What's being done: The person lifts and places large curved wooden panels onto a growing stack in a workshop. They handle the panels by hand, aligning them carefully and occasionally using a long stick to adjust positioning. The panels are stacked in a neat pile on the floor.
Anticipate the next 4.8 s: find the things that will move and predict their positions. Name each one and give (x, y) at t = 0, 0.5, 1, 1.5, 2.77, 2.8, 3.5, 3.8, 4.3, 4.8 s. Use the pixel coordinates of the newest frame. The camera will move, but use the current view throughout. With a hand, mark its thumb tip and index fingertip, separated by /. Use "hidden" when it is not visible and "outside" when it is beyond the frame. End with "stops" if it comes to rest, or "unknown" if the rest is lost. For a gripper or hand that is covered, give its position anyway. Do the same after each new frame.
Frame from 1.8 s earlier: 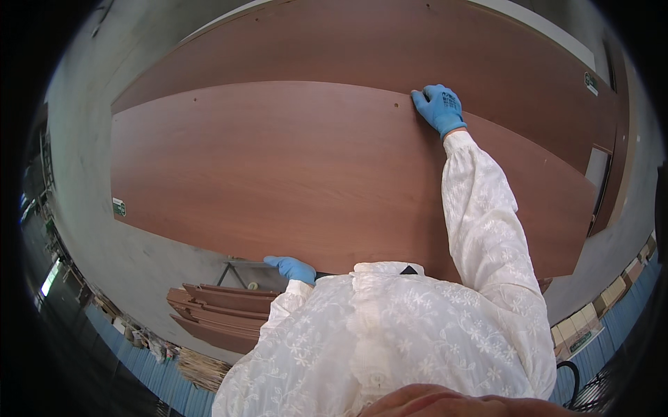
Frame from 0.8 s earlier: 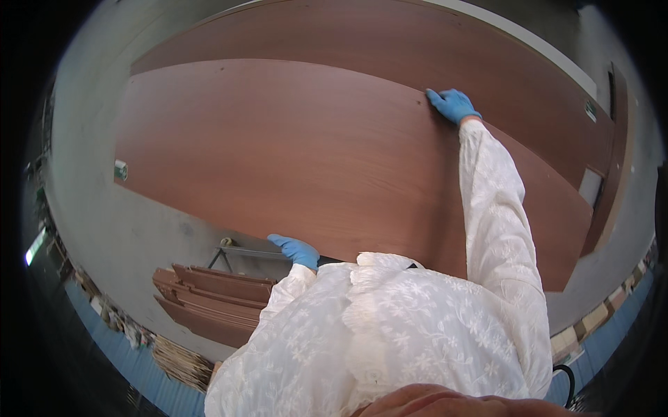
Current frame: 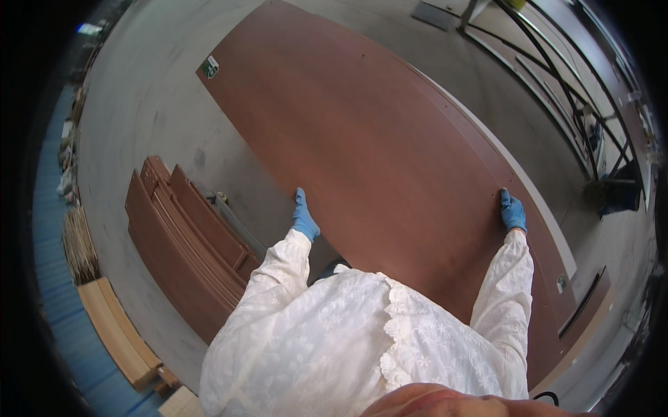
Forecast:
long brown wooden panel with green sticker: (391, 193) (357, 227) (326, 244) (285, 241) (228, 332) (229, 335) (250, 350) (252, 352) (238, 328) (253, 330)
left hand: (297, 189)/(322, 188) (271, 235)/(294, 224) (279, 294)/(293, 273) (294, 307)/(305, 291) (353, 334)/(347, 318) (352, 334)/(346, 318) (338, 337)/(348, 314) (336, 331)/(349, 314) (344, 334)/(341, 320) (330, 304)/(332, 315)
right hand: (504, 188)/(505, 202) (482, 153)/(489, 163) (403, 123)/(419, 124) (277, 133)/(293, 122) (220, 328)/(218, 315) (221, 330)/(219, 318) (224, 325)/(220, 315) (214, 331)/(211, 325) (223, 323)/(213, 321) (235, 245)/(240, 242)

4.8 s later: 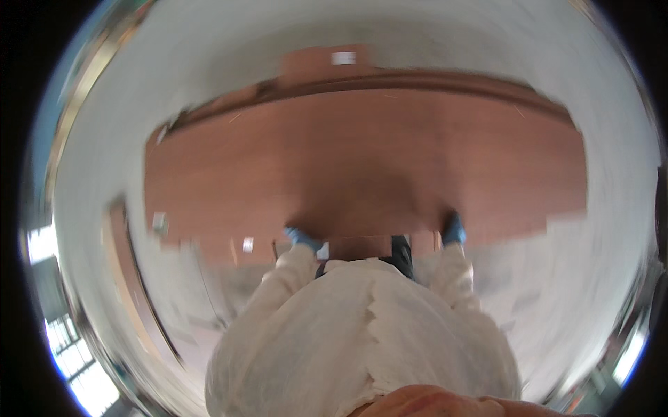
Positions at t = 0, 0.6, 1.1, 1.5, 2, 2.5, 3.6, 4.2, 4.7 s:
long brown wooden panel with green sticker: (365, 162) (358, 162) (361, 161) (357, 161) (375, 158) (404, 155) (524, 147) stops
wide brown wooden panel with groove: (243, 322) (243, 322) (243, 322) (243, 322) (243, 322) (243, 322) (243, 322) (243, 322) (370, 354)
left hand: (326, 237)/(313, 221) (307, 226)/(321, 224) (313, 228)/(325, 226) unknown
right hand: (450, 210)/(446, 208) (471, 205)/(464, 205) (474, 204)/(466, 205) (465, 205)/(457, 205) (445, 209)/(452, 206) (426, 224)/(428, 226) (345, 328)/(338, 325) (347, 371)/(342, 367) (352, 397)/(346, 402)

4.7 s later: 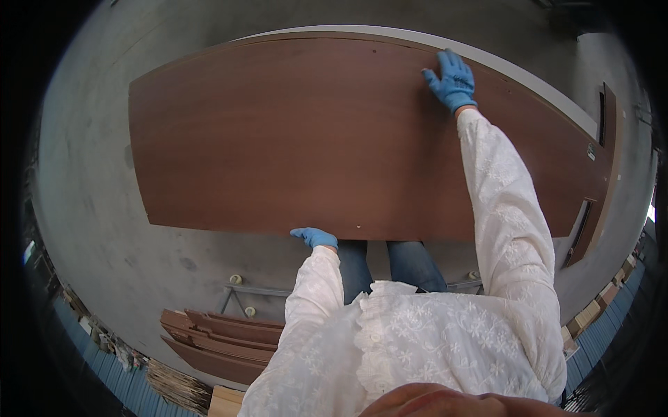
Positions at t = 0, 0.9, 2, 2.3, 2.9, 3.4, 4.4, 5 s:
wide brown wooden panel with groove: (371, 138) (369, 135) (343, 166) (345, 177) (296, 226) (266, 288) (273, 387) (321, 394)
left hand: (311, 236)/(304, 226) (301, 229)/(319, 214) (265, 280)/(283, 256) (276, 281)/(294, 261) (285, 293)/(292, 281) (298, 316)/(302, 299) (363, 351)/(356, 333) (415, 338)/(403, 327)
right hand: (427, 70)/(441, 53) (437, 47)/(452, 53) (417, 46)/(434, 54) (410, 58)/(428, 63) (351, 55)/(375, 50) (258, 89)/(281, 68) (207, 343)/(199, 322) (298, 392)/(288, 382)

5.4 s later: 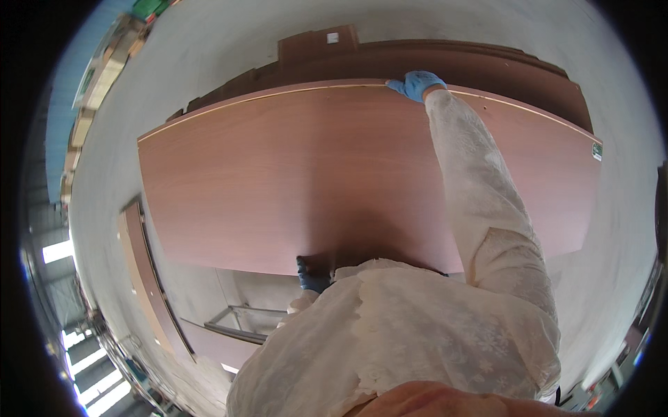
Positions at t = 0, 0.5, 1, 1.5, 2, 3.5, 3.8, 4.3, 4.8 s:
wide brown wooden panel with groove: (381, 175) (300, 133) (360, 115) (437, 145) (478, 129) outside stops
left hand: (297, 259)/(315, 250) (303, 264)/(321, 257) (303, 256)/(322, 250) (300, 226)/(317, 227) (299, 219)/(314, 220) (440, 255)/(426, 247) (468, 291)/(456, 278) (507, 266)/(493, 259) (577, 248)/(565, 238)
right hand: (389, 82)/(413, 91) (374, 85)/(392, 83) (395, 92)/(400, 91) (502, 243)/(492, 250) (503, 207)/(498, 219) (392, 334)/(386, 330) (358, 323)/(348, 318) (425, 348)/(418, 344) (489, 331)/(482, 328)

